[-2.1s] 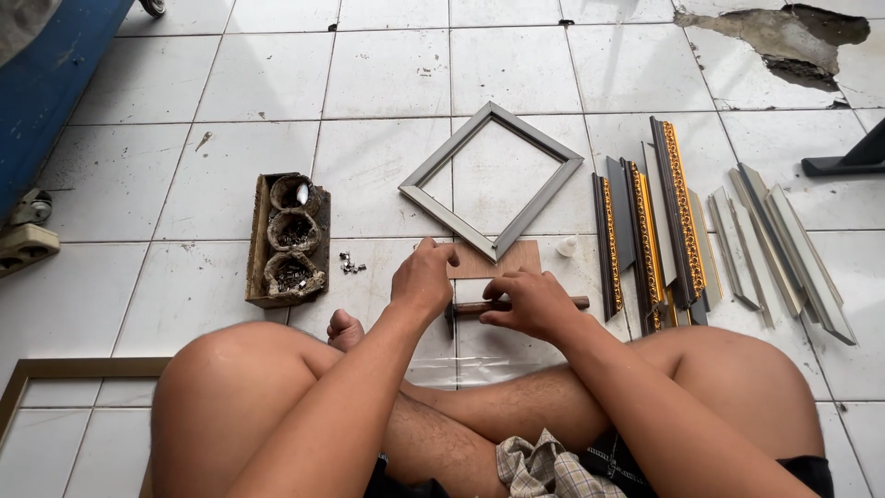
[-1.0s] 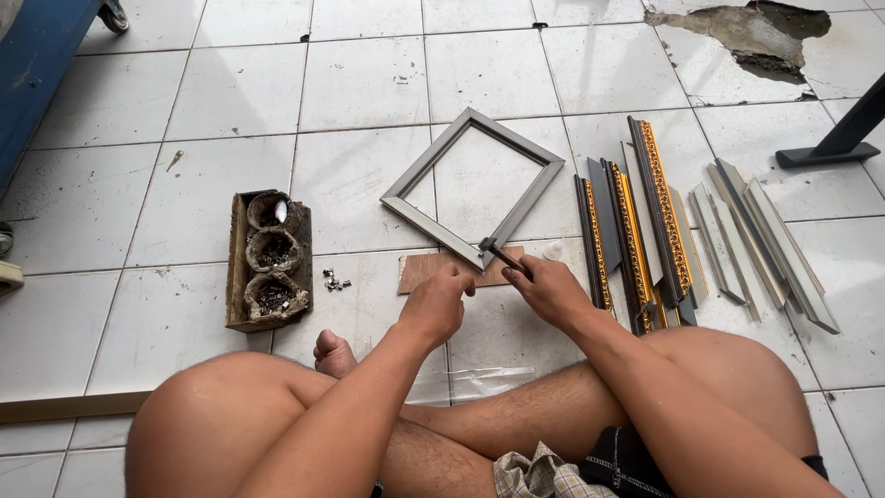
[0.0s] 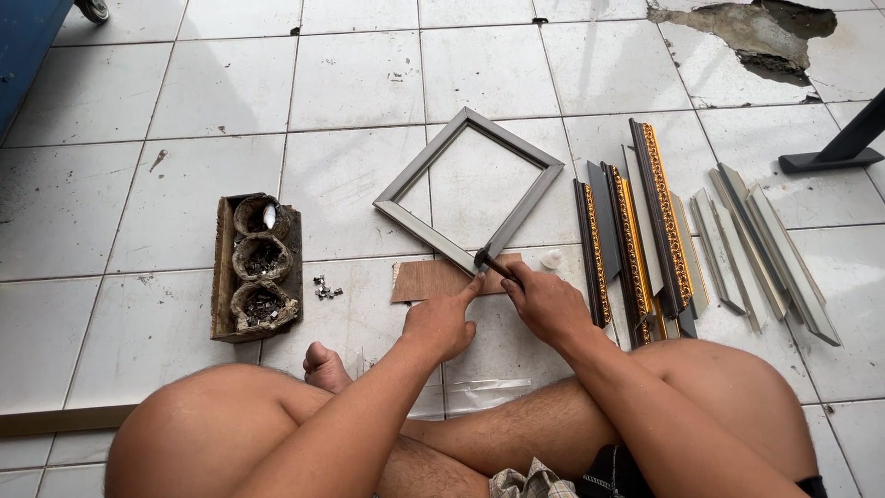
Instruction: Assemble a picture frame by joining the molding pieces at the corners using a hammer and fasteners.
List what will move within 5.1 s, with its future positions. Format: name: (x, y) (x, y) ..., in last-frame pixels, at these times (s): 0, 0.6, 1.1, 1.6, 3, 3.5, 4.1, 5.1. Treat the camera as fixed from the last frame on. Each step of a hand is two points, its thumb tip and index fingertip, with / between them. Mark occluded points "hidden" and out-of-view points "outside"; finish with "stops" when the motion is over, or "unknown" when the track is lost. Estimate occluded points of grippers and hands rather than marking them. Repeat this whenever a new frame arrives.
right hand: (509, 283)/(508, 274) (508, 279)/(508, 278) (506, 273)/(514, 276) (510, 263)/(514, 266) (509, 263)/(515, 268) (504, 288)/(513, 292) (505, 274)/(513, 277) (508, 274)/(515, 278)

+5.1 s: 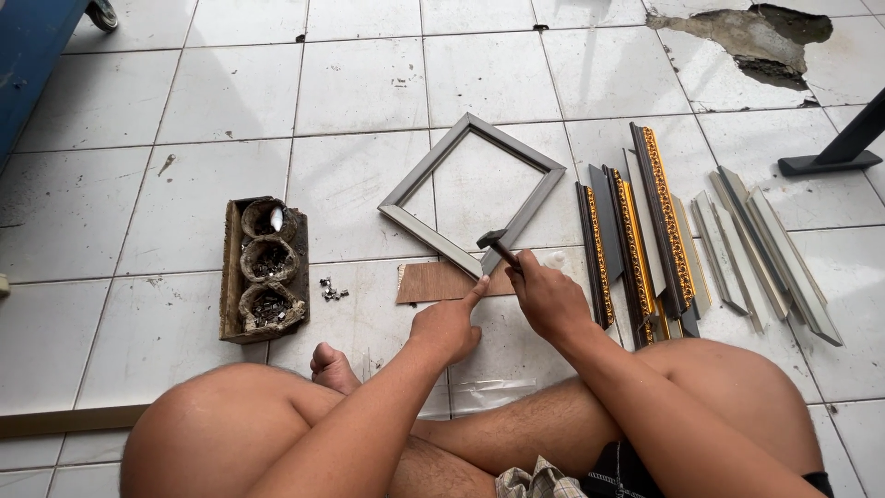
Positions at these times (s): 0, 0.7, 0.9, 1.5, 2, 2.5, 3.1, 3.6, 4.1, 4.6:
small hammer with wooden handle: (516, 266) (514, 263) (510, 275) (510, 268) (510, 264) (509, 278) (493, 319) (490, 328) (521, 329) (521, 329)
left hand: (475, 326)/(480, 281) (474, 324)/(479, 280) (473, 325)/(479, 282) (473, 324)/(477, 282) (472, 326)/(477, 285) (493, 313)/(496, 309) (469, 274)/(470, 279) (478, 244)/(480, 259) (487, 238)/(493, 236) (500, 250)/(502, 240)
right hand: (511, 270)/(518, 274) (509, 267)/(510, 254) (509, 277)/(502, 263) (507, 274)/(500, 251) (507, 270)/(502, 248) (504, 287)/(503, 276) (482, 323)/(473, 316) (468, 329)/(465, 326) (383, 291)/(367, 283) (366, 295)/(368, 292)

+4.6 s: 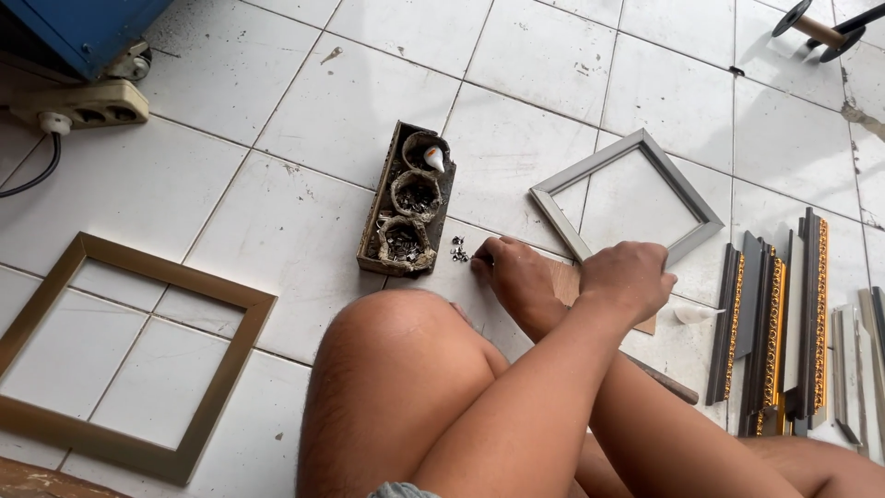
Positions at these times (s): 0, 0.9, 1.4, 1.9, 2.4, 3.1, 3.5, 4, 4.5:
small metal corner fastener: hidden hidden hidden hidden (647, 278) (637, 280) (636, 277) (635, 273) (627, 284)
left hand: (661, 275)/(654, 265) (616, 289)/(602, 296) (603, 327)/(597, 311) (601, 328)/(602, 304) (597, 328)/(605, 290) (590, 332)/(603, 294) (591, 328)/(599, 296) (589, 329)/(594, 299) (589, 330)/(592, 301)
right hand: (480, 260)/(480, 258) (658, 311)/(653, 301) (656, 306)/(650, 296) (629, 278)/(625, 275) (631, 279)/(625, 271) (622, 290)/(617, 277) (624, 285)/(621, 270) (628, 279)/(622, 269) (615, 289)/(611, 266)

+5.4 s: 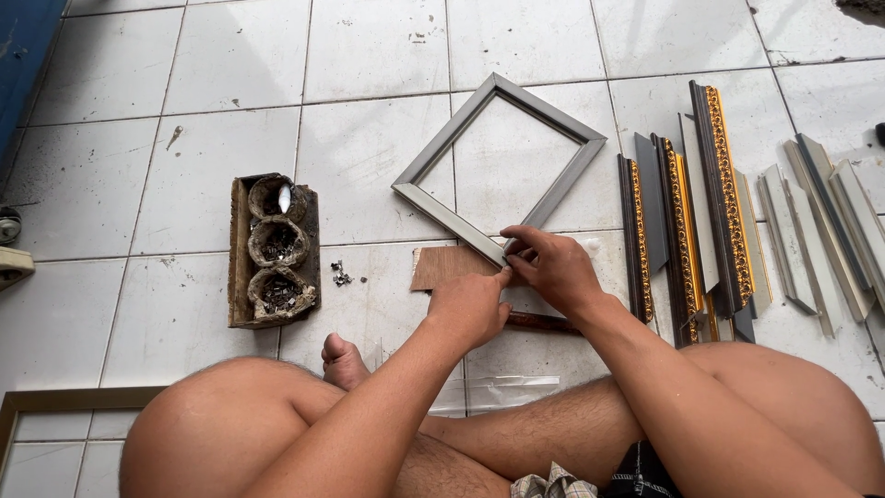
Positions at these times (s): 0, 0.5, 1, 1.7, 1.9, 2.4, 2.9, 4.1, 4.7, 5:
small hammer with wooden handle: (546, 322) (546, 322) (546, 322) (517, 306) (524, 297) (562, 268) (550, 264) (552, 250) (540, 271) (551, 247)
left hand: (505, 305)/(506, 274) (505, 305)/(506, 274) (505, 305)/(506, 273) (453, 263)/(449, 279) (452, 271)/(450, 279) (506, 320)/(502, 311) (524, 325)/(504, 308) (529, 344)/(502, 322) stops
right hand: (516, 261)/(505, 232) (515, 260)/(504, 232) (514, 257)/(507, 228) (515, 310)/(515, 288) (524, 303)/(530, 289) (553, 272)/(547, 260) (550, 272)/(543, 245) (545, 254)/(541, 222) (533, 272)/(527, 253) (547, 252)/(542, 220)

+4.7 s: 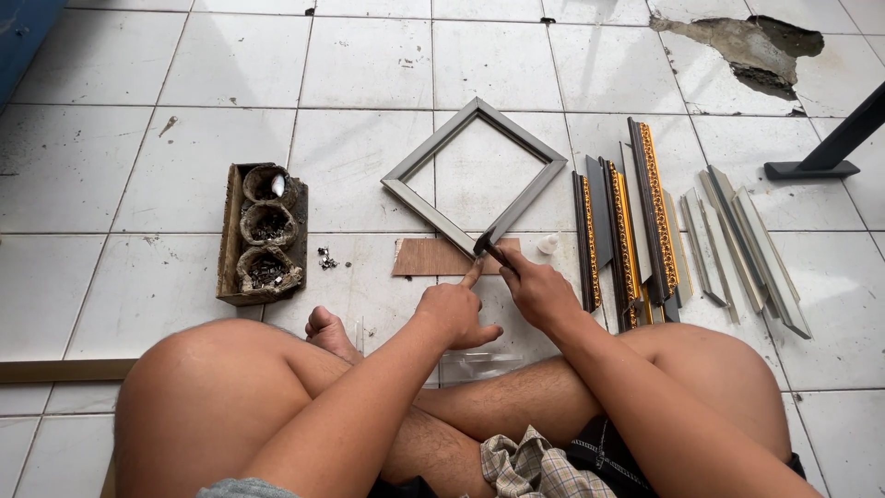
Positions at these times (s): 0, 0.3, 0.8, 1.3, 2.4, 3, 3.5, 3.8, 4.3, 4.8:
small hammer with wooden handle: (510, 266) (521, 242) (509, 266) (510, 268) (510, 268) (510, 261) (516, 252) (509, 260) (518, 263) (504, 297)
left hand: (497, 333)/(470, 315) (497, 332)/(473, 315) (494, 333)/(469, 316) (496, 335)/(471, 318) (494, 336)/(470, 317) (498, 333)/(473, 316) (499, 336)/(472, 318) (497, 333)/(472, 316) (489, 311)/(477, 308) (455, 241)/(452, 241)
right hand: (503, 268)/(499, 253) (517, 249)/(513, 222) (504, 273)/(501, 259) (507, 269)/(500, 259) (505, 270)/(501, 259) (508, 265)/(504, 258) (511, 254)/(506, 243) (505, 264)/(505, 261) (516, 267)/(517, 265) (479, 320)/(474, 305)

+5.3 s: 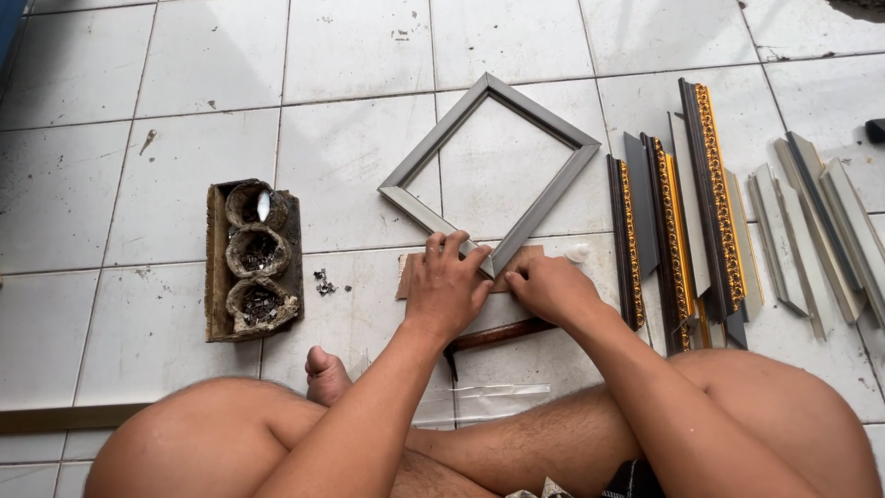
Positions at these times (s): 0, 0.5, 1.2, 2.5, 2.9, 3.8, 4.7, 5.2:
silver-gray picture frame: (489, 172) (489, 178) (487, 159) (464, 157) (449, 164) (473, 187) (458, 176) (458, 176)
left hand: (486, 286)/(484, 253) (491, 291)/(490, 260) (480, 220)/(469, 230) (403, 209)/(432, 210) (391, 196)/(415, 199) (461, 255)/(420, 237) (381, 279)/(384, 283) (219, 213)/(239, 204)
right hand: (512, 275)/(517, 284) (507, 255)/(512, 290) (485, 252)/(499, 259) (515, 237)/(490, 240) (519, 244)/(518, 258) (509, 279)/(512, 296) (526, 299)/(531, 313) (426, 317)/(440, 314)

